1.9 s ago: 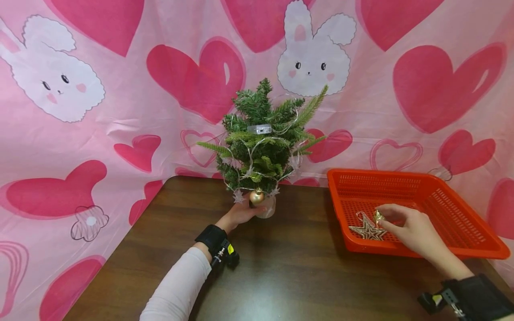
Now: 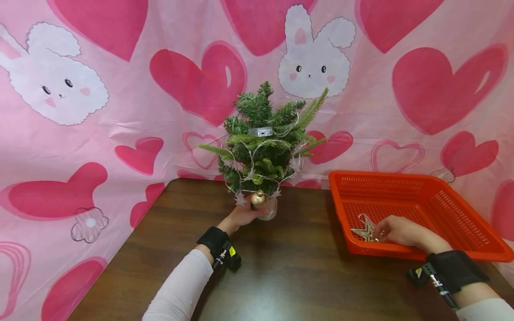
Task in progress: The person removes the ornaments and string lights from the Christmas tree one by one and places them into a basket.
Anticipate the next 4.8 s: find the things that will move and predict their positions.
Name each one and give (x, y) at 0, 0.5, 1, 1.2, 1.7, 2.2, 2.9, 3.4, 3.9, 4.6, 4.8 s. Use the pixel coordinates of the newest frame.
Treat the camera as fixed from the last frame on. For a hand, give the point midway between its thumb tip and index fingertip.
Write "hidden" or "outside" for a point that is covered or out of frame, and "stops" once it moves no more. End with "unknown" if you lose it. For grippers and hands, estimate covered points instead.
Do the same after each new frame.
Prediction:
right hand: (379, 242) (379, 244) (378, 242) (376, 234) (353, 219) (313, 215) (273, 209) (262, 201) (255, 198) stops

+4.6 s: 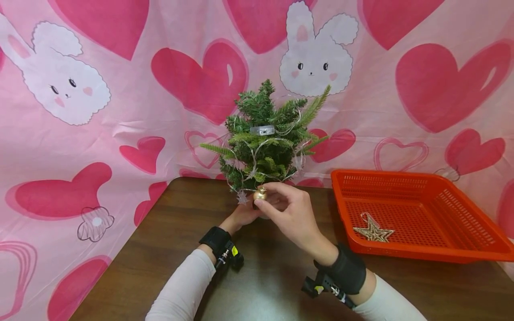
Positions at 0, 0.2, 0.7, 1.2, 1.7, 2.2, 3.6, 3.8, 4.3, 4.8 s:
gold ball ornament: (260, 195) (261, 195) (261, 192) (260, 190) (264, 189) (275, 190) (322, 190) (328, 190) (350, 191) (370, 193)
right hand: (256, 197) (257, 196) (258, 192) (258, 190) (261, 191) (273, 192) (321, 193) (326, 192) (349, 195) (369, 195)

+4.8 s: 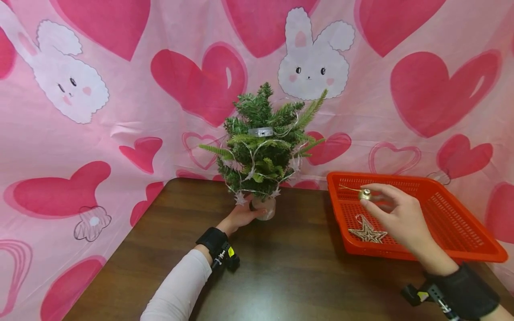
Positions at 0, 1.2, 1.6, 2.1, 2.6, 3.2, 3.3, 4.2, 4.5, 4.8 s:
gold ball ornament: (365, 194) (382, 228) (383, 235) stops
right hand: (364, 197) (381, 229) (383, 236) (385, 241) (386, 241) (372, 226) (365, 222) (289, 214) (279, 209) (275, 208)

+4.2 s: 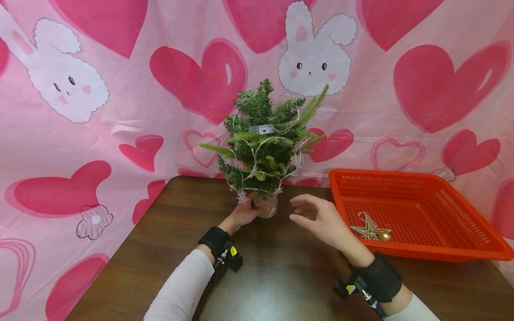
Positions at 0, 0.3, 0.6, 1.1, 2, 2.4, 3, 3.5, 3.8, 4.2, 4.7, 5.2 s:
star string lights: (259, 160) (259, 160) (261, 161) (262, 163) (266, 166) (269, 166) (269, 166) (270, 169) (270, 170) stops
right hand: (291, 213) (280, 207) (276, 206) (274, 209) (281, 210) (285, 206) (286, 197) (271, 203) (268, 205) (266, 209) stops

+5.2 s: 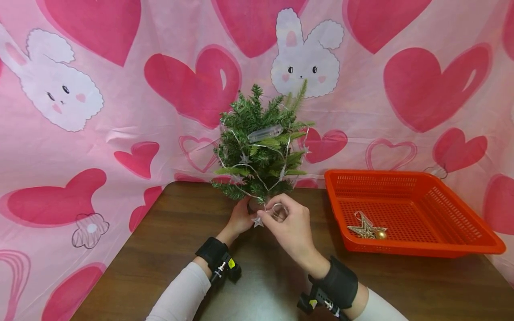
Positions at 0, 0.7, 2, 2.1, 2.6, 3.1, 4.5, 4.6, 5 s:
star string lights: (261, 173) (258, 173) (255, 170) stops
right hand: (262, 212) (269, 200) (269, 209) (267, 210) (271, 204) (276, 199) (259, 204) (259, 204) (252, 208)

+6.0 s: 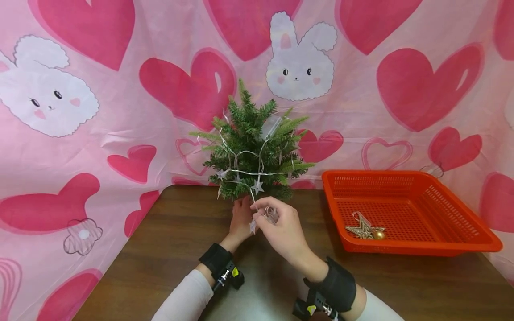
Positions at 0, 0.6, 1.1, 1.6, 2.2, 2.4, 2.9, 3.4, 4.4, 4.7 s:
right hand: (252, 212) (248, 210) (259, 210) (263, 206) (266, 198) (263, 200) (268, 194) (264, 197) (252, 211) (256, 203)

